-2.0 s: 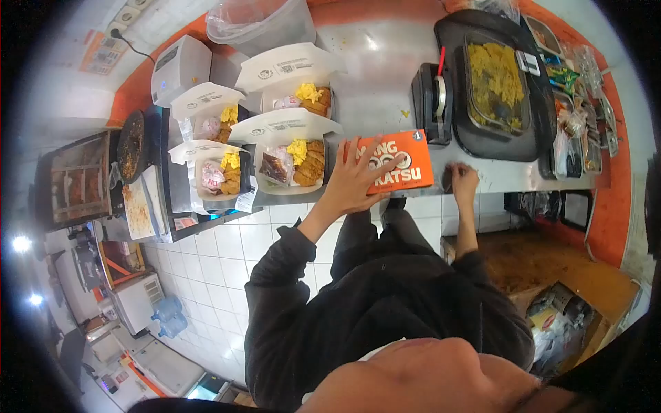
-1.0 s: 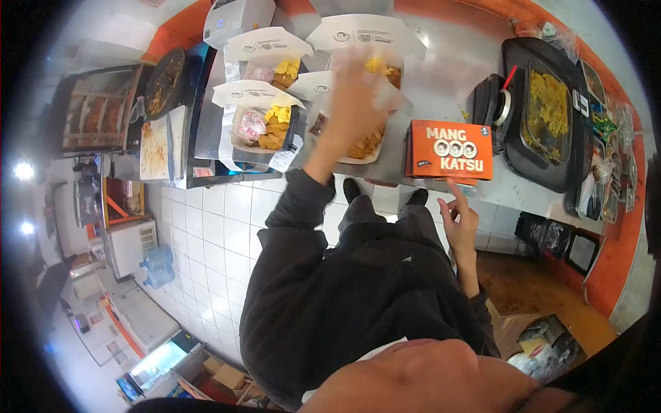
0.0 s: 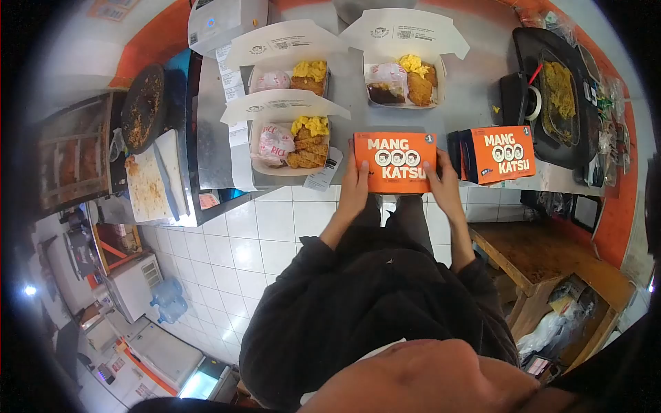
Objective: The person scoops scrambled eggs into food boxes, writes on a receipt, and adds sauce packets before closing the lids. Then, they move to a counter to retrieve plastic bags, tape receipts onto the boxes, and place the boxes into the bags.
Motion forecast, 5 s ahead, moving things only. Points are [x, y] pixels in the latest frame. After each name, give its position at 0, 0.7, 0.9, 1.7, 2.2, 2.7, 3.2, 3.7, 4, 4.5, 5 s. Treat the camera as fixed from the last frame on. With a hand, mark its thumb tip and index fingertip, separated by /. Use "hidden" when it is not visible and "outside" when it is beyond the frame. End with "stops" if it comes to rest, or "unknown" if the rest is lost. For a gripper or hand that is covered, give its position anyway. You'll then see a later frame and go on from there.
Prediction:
orange katsu meal box: [402, 81] [402, 81] [402, 81] [402, 81] [402, 81] [402, 81] [402, 81] [404, 80] [405, 81] [396, 148] [396, 156]
left hand: [366, 161]/[352, 142] [378, 163]/[384, 135] [379, 190]/[403, 152] [396, 181]/[409, 148] [395, 175]/[407, 144] [393, 176]/[407, 147] [398, 173]/[412, 141] [390, 92]/[371, 64] [365, 71]/[358, 60] [347, 141]/[339, 126] [385, 122]/[373, 103]
right hand: [429, 156]/[434, 142] [418, 179]/[428, 148] [416, 188]/[416, 153] [465, 176]/[463, 167] [536, 147]/[531, 148] [531, 187]/[528, 187] [405, 174]/[413, 162] [464, 74]/[466, 83] [439, 66]/[442, 69] [435, 119]/[440, 122] [490, 150]/[479, 136]

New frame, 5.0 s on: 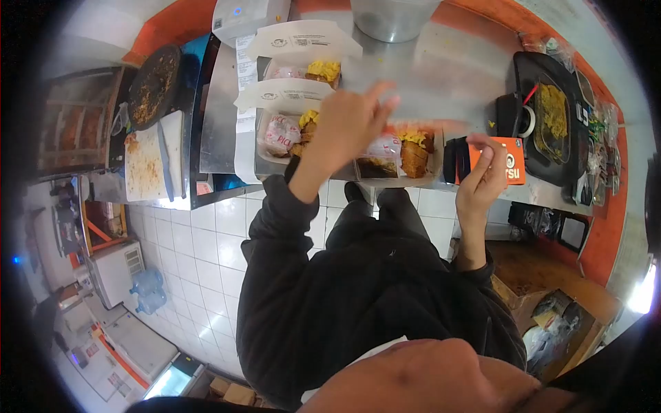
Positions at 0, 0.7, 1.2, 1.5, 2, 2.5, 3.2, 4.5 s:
red pen: [530, 94] [530, 94] [530, 94] [530, 94] [530, 94] [530, 94] [530, 94] [542, 90]
left hand: [395, 115]/[384, 99] [358, 141]/[351, 124] [379, 151]/[378, 118] [384, 184]/[405, 140] [383, 176]/[408, 146] [394, 174]/[411, 149] [390, 172]/[410, 146] [401, 172]/[414, 134]
right hand: [484, 145]/[476, 134] [451, 126]/[448, 132] [436, 156]/[446, 128] [421, 187]/[425, 134] [426, 174]/[413, 155] [553, 150]/[545, 148] [531, 184]/[525, 184] [539, 80]/[537, 83]

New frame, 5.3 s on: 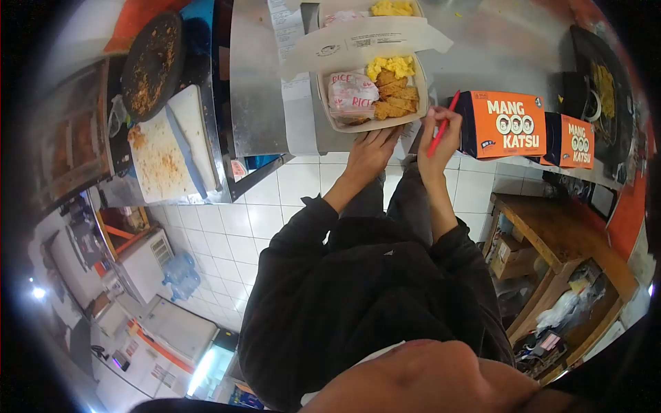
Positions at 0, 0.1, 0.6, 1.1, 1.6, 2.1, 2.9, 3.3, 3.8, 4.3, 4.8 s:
red pen: [443, 124] [448, 138] [416, 166] [419, 167] [417, 170] [411, 170] [609, 146] [600, 81] [594, 76] stops
left hand: [394, 146]/[400, 123] [395, 143]/[401, 120] [392, 141]/[398, 119] [390, 141]/[398, 120] [388, 142]/[398, 120] [388, 142]/[398, 120] [392, 151]/[414, 141] [350, 38]/[342, 22] [387, 92]/[377, 64] [334, 94]/[314, 76] [311, 74]/[321, 88]
right hand: [427, 118]/[435, 119] [435, 125]/[440, 126] [407, 150]/[408, 145] [407, 152]/[409, 149] [407, 158]/[408, 154] [406, 159]/[405, 155] [610, 126]/[608, 123] [587, 63]/[594, 77] [522, 76]/[521, 60] [405, 74]/[419, 59] [429, 70]/[427, 88]

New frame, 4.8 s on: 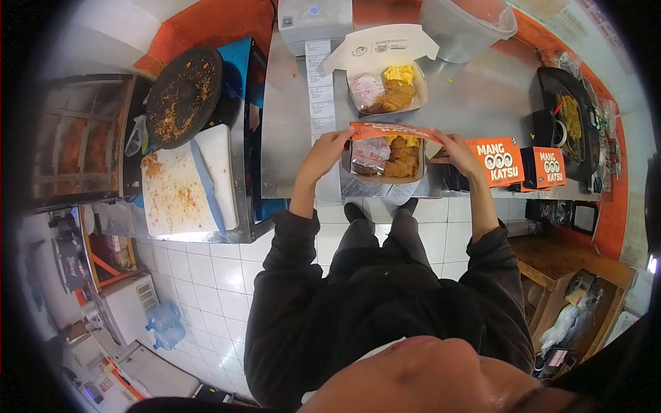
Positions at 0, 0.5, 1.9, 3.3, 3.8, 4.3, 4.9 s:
orange katsu meal box: [385, 153] [386, 153] [371, 150] [382, 150] stops
orange katsu meal box: [386, 89] [386, 89] [386, 89] [386, 89] [386, 89] [386, 89] [387, 142]
left hand: [352, 125]/[353, 139] [377, 164]/[381, 129] [391, 173]/[410, 136] [382, 169]/[402, 140] [381, 170]/[395, 132] [356, 92]/[351, 90] [343, 144]/[327, 130]
right hand: [434, 126]/[430, 141] [409, 162]/[422, 129] [573, 169]/[578, 162] [397, 180]/[392, 174] [387, 175]/[389, 154] [421, 84]/[427, 91] [433, 149]/[434, 153]

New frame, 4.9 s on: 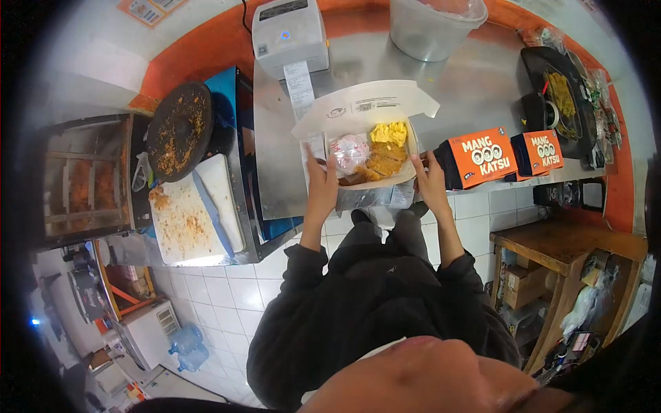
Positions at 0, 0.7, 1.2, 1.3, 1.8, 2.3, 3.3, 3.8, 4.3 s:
left hand: [331, 161]/[314, 150] [339, 158]/[323, 145] [333, 149]/[335, 152] [344, 160]/[339, 152] [362, 180]/[373, 142] [368, 187]/[378, 146] [371, 179]/[375, 140] [375, 178]/[380, 139] [372, 178]/[380, 141]
right hand: [416, 153]/[419, 157] [405, 141]/[409, 132] [413, 134]/[410, 130] [410, 137]/[409, 133] [399, 172]/[392, 134] [396, 181]/[386, 157] [554, 153]/[551, 158] [455, 180]/[446, 175] [380, 175]/[379, 164]

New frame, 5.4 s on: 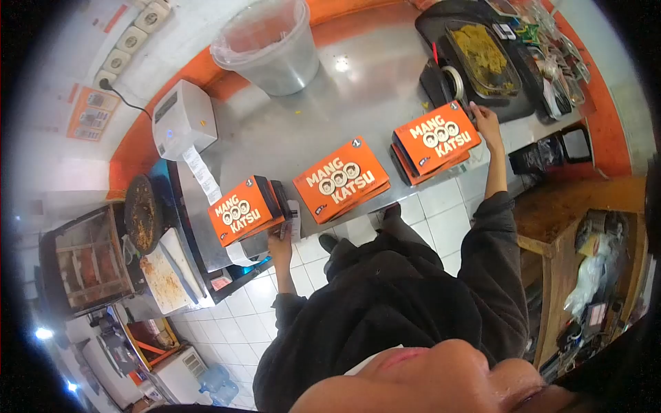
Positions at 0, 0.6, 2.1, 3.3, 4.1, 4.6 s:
short paper receipt: [293, 220] [217, 210] hidden hidden hidden hidden
clear plastic bag: hidden hidden [594, 331] [592, 305] [555, 401] [534, 402]
left hand: [289, 221]/[276, 220] [220, 214]/[203, 209] [505, 274]/[525, 249] [573, 313]/[580, 292] [540, 393]/[542, 388] [533, 385]/[530, 384]
right hand: [475, 102]/[473, 104] [481, 128]/[487, 132] [497, 326]/[514, 317] [523, 367]/[522, 367] [550, 387]/[550, 383] [529, 389]/[522, 388]

